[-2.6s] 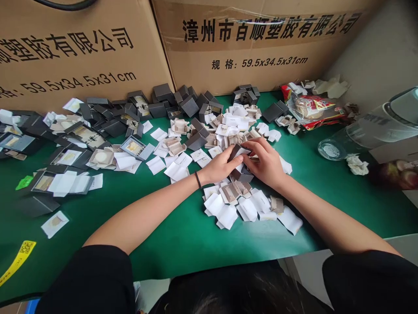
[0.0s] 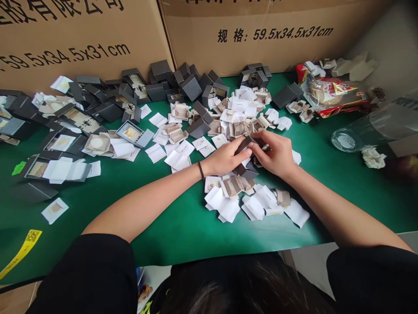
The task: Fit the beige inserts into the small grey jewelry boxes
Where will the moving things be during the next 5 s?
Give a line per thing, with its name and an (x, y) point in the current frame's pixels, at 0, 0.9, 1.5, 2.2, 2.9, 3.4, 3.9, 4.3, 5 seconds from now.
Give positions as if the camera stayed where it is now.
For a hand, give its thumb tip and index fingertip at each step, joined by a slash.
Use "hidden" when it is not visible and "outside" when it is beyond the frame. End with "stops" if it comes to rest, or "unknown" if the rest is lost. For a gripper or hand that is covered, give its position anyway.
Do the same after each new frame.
left hand: (254, 151)/(254, 147) (254, 151)/(254, 147) (253, 151)/(253, 147) (253, 151)/(253, 149) (253, 151)/(254, 148) (252, 151)/(254, 145) (253, 152)/(254, 147) (253, 151)/(254, 146) (253, 150)/(256, 139)
right hand: (250, 144)/(250, 142) (249, 144)/(250, 141) (249, 144)/(249, 141) (249, 144)/(248, 141) (250, 144)/(249, 142) (250, 145)/(249, 143) (250, 146)/(250, 142) (251, 146)/(251, 144) (249, 144)/(246, 130)

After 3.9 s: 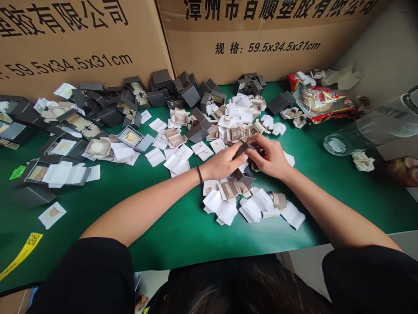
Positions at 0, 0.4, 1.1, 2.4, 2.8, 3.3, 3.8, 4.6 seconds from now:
small grey jewelry box with white flap: (243, 154) (243, 153) (244, 154) (243, 155) (232, 143) (238, 148) (239, 148) (228, 141)
left hand: (249, 157)/(250, 152) (250, 156)/(251, 151) (249, 154)/(252, 144) (246, 155)/(250, 146) (239, 141)/(234, 135) (247, 151)/(241, 138) (243, 146)/(241, 137) (229, 137)/(228, 128)
right hand: (247, 151)/(247, 147) (248, 150)/(248, 149) (245, 149)/(243, 136) (243, 152)/(240, 140) (243, 153)/(242, 138) (243, 151)/(242, 139) (246, 149)/(243, 141) (247, 150)/(249, 148)

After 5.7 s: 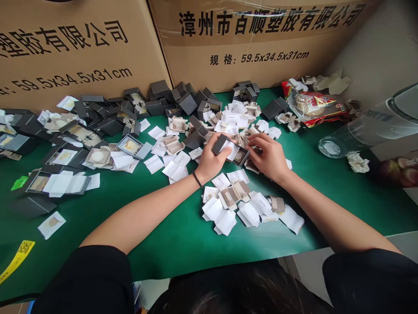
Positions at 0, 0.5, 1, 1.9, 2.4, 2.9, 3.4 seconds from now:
small grey jewelry box with white flap: (230, 150) (231, 151) (233, 154) (231, 153) (231, 160) stops
left hand: (230, 148)/(230, 141) (232, 150)/(233, 142) (234, 152)/(236, 143) (232, 151)/(234, 144) (233, 155)/(238, 150) stops

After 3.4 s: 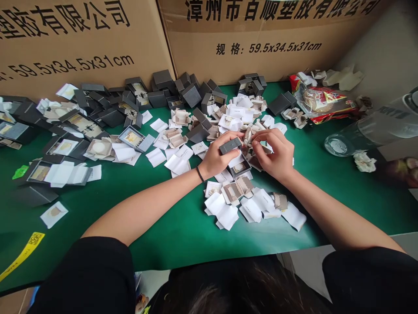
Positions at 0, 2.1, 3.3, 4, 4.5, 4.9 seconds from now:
small grey jewelry box with white flap: (234, 157) (234, 156) (231, 156) (230, 155) (229, 154) (228, 151)
beige insert with white backing: hidden (249, 147) (257, 140) (262, 136) (254, 137) (251, 134)
left hand: (238, 151)/(242, 147) (239, 152)/(242, 150) (238, 148)/(241, 147) (236, 148)/(240, 145) (234, 146)/(237, 144) (233, 142)/(236, 141)
right hand: (255, 142)/(255, 146) (245, 152)/(242, 132) (248, 152)/(258, 120) (251, 148)/(264, 118) (246, 151)/(249, 128) (251, 148)/(253, 118)

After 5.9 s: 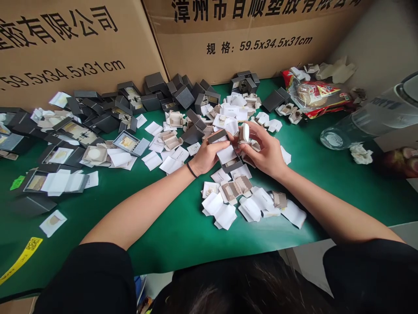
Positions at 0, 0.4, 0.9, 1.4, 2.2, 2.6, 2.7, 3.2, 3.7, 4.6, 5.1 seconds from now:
small grey jewelry box with white flap: (225, 151) (225, 145) (225, 143) (224, 142) (224, 140) (222, 140) (221, 140) (218, 138) (225, 141) (228, 142) (231, 144)
beige insert with white backing: (244, 133) (250, 132) (237, 145) (235, 148) (234, 148) (231, 148) (231, 147) (229, 146) (232, 150) (237, 152) hidden
left hand: (231, 142)/(232, 140) (230, 133)/(232, 135) (232, 138)/(231, 137) (232, 139)/(230, 135) (232, 137)/(228, 133) (229, 137)/(226, 134) (228, 136)/(225, 133) (221, 131)/(221, 134) (233, 140)/(228, 137) (237, 146)/(232, 138) (241, 147)/(233, 140)
right hand: (242, 146)/(243, 123) (247, 146)/(252, 118) (237, 156)/(235, 132) (235, 158)/(229, 136) (234, 156)/(227, 138) (234, 156)/(228, 144) (235, 155)/(227, 143) (236, 156)/(229, 144) (235, 157)/(233, 143) (235, 156)/(230, 148) (236, 157)/(229, 152)

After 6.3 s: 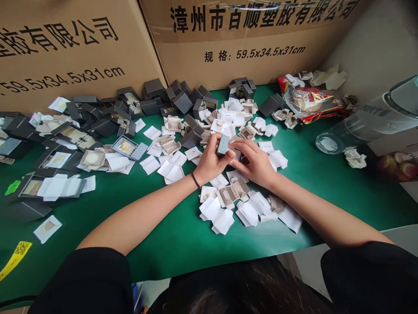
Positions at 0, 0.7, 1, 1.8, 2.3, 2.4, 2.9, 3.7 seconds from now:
small grey jewelry box with white flap: (226, 147) (228, 150) (228, 150) (229, 150) (222, 145) (220, 145) stops
left hand: (234, 153)/(228, 143) (239, 156)/(225, 145) (238, 157)/(226, 145) (240, 158)/(228, 145) (231, 147)/(224, 145) (229, 145)/(223, 145) stops
right hand: (230, 164)/(228, 147) (227, 166)/(226, 152) (227, 165)/(227, 149) (229, 161)/(228, 152) (226, 167)/(225, 159) (226, 170)/(224, 161) (227, 167)/(224, 155) (228, 167)/(221, 158)

